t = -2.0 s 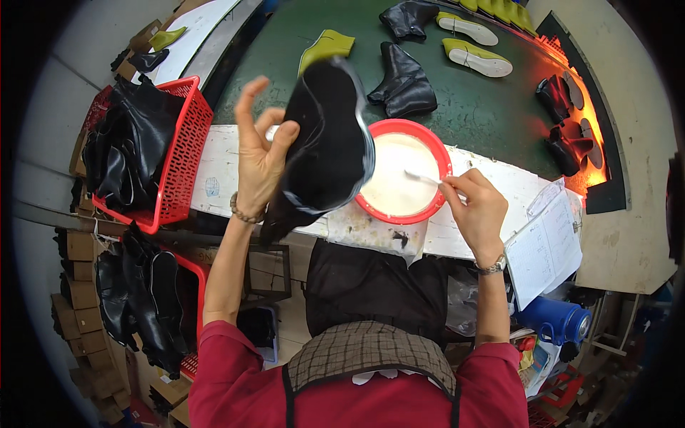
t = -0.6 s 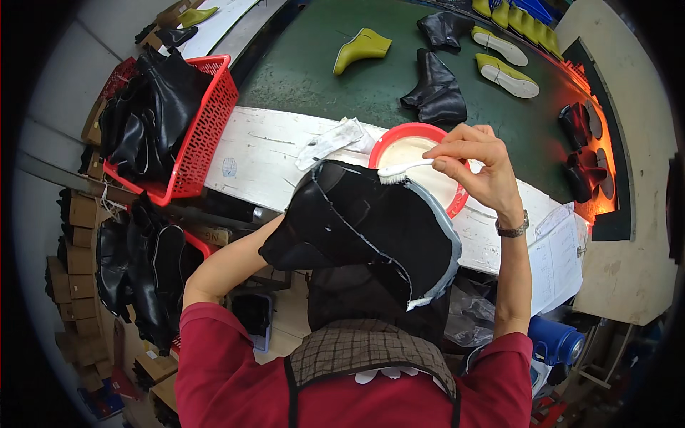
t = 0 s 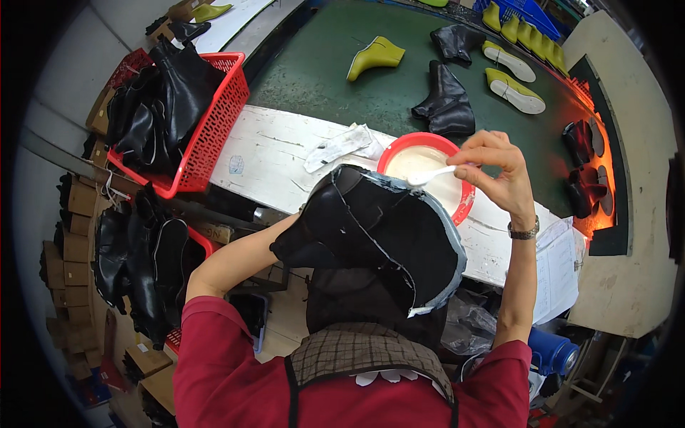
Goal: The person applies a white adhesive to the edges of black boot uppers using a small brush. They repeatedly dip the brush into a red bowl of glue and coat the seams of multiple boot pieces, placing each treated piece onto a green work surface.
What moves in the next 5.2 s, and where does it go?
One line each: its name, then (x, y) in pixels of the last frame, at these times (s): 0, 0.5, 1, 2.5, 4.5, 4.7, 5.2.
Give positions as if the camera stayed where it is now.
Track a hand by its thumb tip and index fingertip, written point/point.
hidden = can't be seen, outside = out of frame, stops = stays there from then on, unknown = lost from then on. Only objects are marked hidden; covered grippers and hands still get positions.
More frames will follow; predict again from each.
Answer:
small white glue brush: (439, 172) (406, 129) (499, 180) (472, 176) (497, 185) stops
black leather boot upper: (369, 233) (375, 224) (289, 148) (328, 144) (342, 74) stops
black leather boot upper: (186, 88) (186, 88) (186, 88) (186, 88) (176, 80) (160, 50) (295, 129)
left hand: (374, 190)/(391, 182) (369, 187)/(387, 180) (299, 133)/(308, 119) (339, 142)/(315, 96) (170, 62)/(158, 66) (151, 48)/(140, 50) (257, 152)/(264, 138)
right hand: (455, 174)/(453, 164) (432, 132)/(429, 121) (502, 190)/(492, 190) (479, 195)/(478, 185) (496, 198)/(493, 195) stops

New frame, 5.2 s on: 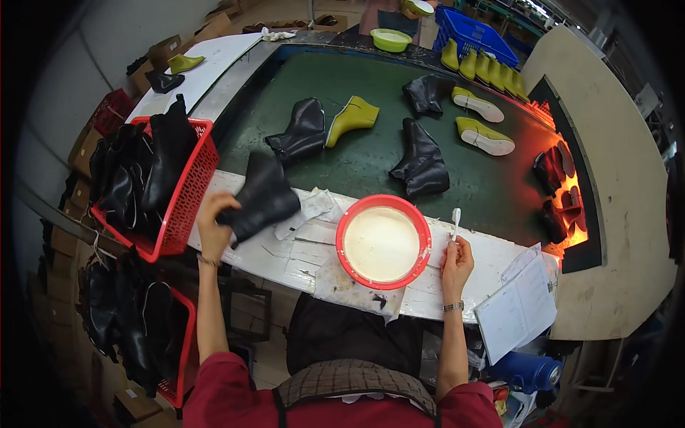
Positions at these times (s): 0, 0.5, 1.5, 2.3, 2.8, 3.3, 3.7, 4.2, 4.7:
small white glue brush: (455, 227) (431, 184) (420, 251) (413, 250) (420, 226) (427, 244) (426, 245) (430, 248) (417, 240)
black leather boot upper: (260, 199) (264, 219) (325, 253) (337, 264) (295, 229) (268, 229) (268, 229) (268, 229) (280, 224)
left hand: (228, 219)/(234, 208) (271, 206)/(236, 179) (314, 251)/(314, 234) (330, 255)/(333, 241) (293, 233)/(288, 197) (379, 411)/(437, 317) (413, 413)/(454, 309) (338, 315)/(336, 227) (264, 269)/(263, 213)
right hand: (452, 242)/(451, 238) (432, 195)/(428, 194) (427, 253)/(431, 249) (420, 255)/(424, 246) (432, 234)/(433, 226) (442, 243)/(443, 241) (441, 245)/(442, 239) (450, 247)/(451, 247) (431, 250)/(433, 243)

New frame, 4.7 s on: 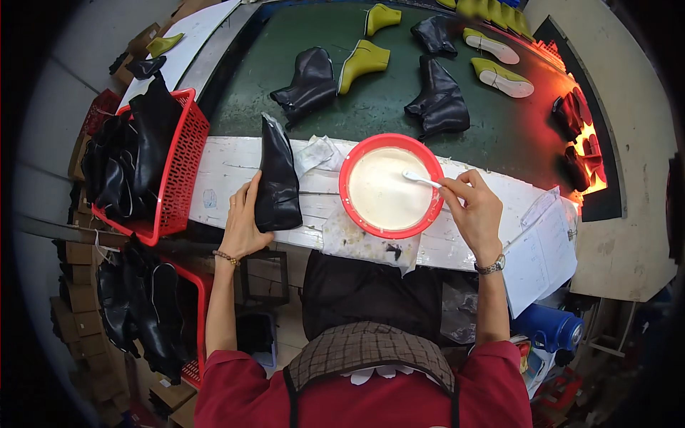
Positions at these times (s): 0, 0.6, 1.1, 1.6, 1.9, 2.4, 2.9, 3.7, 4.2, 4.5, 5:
small white glue brush: (427, 181) (439, 198) (431, 203) (437, 202) (411, 185) (431, 130) (415, 175) (430, 194) (423, 182) (387, 164) (372, 175)
black leather boot upper: (277, 180) (278, 140) (297, 131) (315, 136) (351, 156) (363, 184) (349, 148) (297, 167) (310, 206) (340, 223) (372, 246)
left hand: (267, 230)/(258, 172) (278, 197)/(254, 152) (296, 192)/(272, 143) (298, 195)/(287, 146) (317, 220)/(322, 165) (326, 241)/(330, 192) (326, 204)/(313, 155) (264, 231)/(274, 200) (258, 252)/(280, 212) (278, 265)/(308, 233) (307, 277)/(345, 259)
right hand: (443, 191)/(445, 183) (455, 209)/(455, 197) (445, 217)/(447, 209) (450, 217)/(453, 211) (427, 200)/(429, 187) (446, 146)/(450, 133) (434, 189)/(439, 175) (445, 197)/(447, 192) (432, 187)/(433, 175) (416, 170)/(412, 158) (400, 174)/(398, 163)

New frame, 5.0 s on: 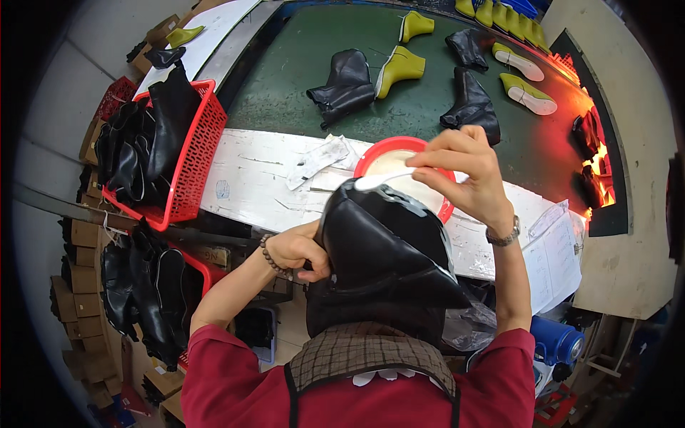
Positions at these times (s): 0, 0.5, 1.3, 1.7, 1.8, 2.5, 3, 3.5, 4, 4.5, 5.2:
small white glue brush: (391, 175) (427, 192) (480, 182) (483, 185) (487, 185) (483, 172) (442, 201) (449, 204) (454, 213) (439, 202) (405, 197)
black leather boot upper: (385, 246) (345, 214) (345, 10) (371, 13) (369, 11) (379, 31) stops
black leather boot upper: (171, 118) (171, 118) (171, 118) (171, 118) (171, 118) (253, 106) (280, 179) (290, 190) (287, 182) (316, 239) (333, 201)
left hand: (317, 273)/(356, 257) (280, 255)/(310, 221) (332, 44)/(331, 45) (362, 41)/(352, 35) (369, 40)/(356, 27) (218, 139)/(213, 118) (301, 182)/(265, 142) (292, 170)/(256, 134) (291, 172)/(263, 126) (350, 227)/(352, 227) (335, 166)/(330, 158)
right hand: (418, 177)/(417, 165) (436, 195)/(438, 181) (474, 198)/(476, 193) (474, 199)/(475, 194) (478, 201)/(480, 195) (480, 190)/(477, 187) (455, 210)/(457, 206) (461, 224)/(463, 214) (469, 225)/(469, 218) (451, 208)/(452, 195) (422, 202)/(424, 189)

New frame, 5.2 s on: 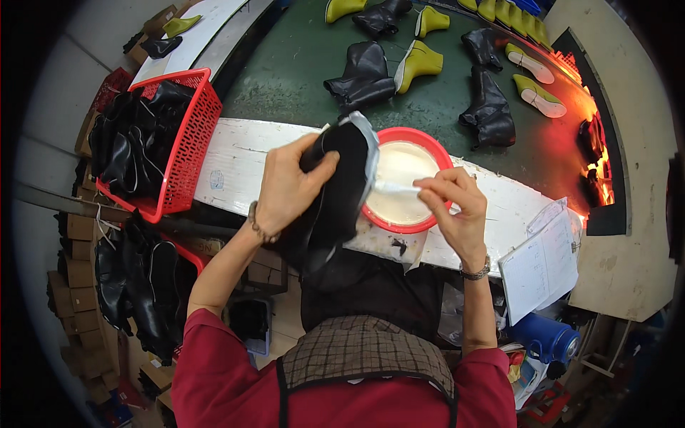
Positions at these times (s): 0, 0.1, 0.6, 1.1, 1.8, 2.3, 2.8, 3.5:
small white glue brush: (405, 189) (423, 175) (437, 194) (421, 188) (424, 172) (405, 217) (452, 178) (426, 186)
black leather boot upper: (330, 193) (316, 174) (300, 171) (328, 151) (364, 144) (359, 119) (318, 181) (334, 211)
left hand: (333, 156)/(327, 148) (325, 147)/(310, 127) (288, 226)/(283, 166) (298, 212)/(292, 158) (334, 208)/(317, 149) (340, 173)/(320, 121) (273, 220)/(287, 191) (276, 239)/(301, 199)
right hand: (422, 196)/(425, 182) (438, 190)/(441, 179) (452, 202)/(456, 198) (435, 204)/(440, 191) (436, 184)/(443, 170) (420, 225)/(422, 214) (462, 191)/(466, 179) (443, 192)/(444, 180)

